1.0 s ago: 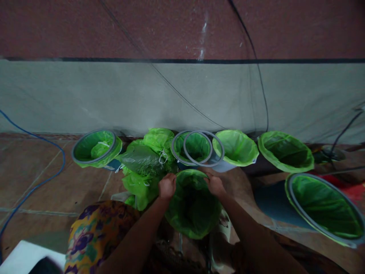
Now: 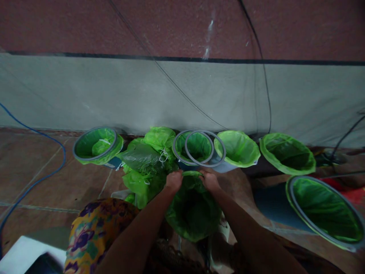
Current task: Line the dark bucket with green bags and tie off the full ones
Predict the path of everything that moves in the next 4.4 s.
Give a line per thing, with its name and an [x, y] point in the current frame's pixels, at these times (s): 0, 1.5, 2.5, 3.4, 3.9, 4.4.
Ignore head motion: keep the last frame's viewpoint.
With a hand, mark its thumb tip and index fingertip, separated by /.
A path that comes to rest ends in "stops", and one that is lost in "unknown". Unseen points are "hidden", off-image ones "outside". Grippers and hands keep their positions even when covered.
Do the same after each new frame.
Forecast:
gray plastic rim ring: [205, 148] [205, 148] [205, 148] [205, 148] [205, 148] [202, 158]
left hand: [182, 178]/[182, 176] [179, 169]/[179, 169] [181, 175]/[176, 164] [183, 175]/[185, 169] [175, 180]/[170, 169] [169, 191]/[164, 181]
right hand: [200, 177]/[199, 175] [198, 172]/[197, 169] [208, 186]/[212, 182] [196, 175]/[195, 170] unknown

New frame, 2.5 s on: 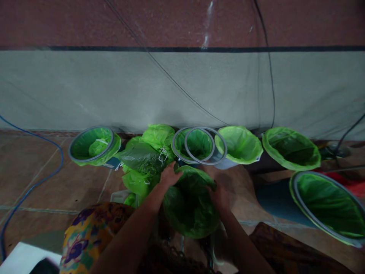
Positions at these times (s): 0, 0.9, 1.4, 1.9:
gray plastic rim ring: [206, 145] [206, 145] [206, 145] [202, 156]
left hand: [181, 173]/[176, 163] [183, 174]/[185, 167] [175, 179]/[170, 167] [169, 191]/[164, 180]
right hand: [210, 184]/[214, 179] [197, 173]/[195, 168] unknown

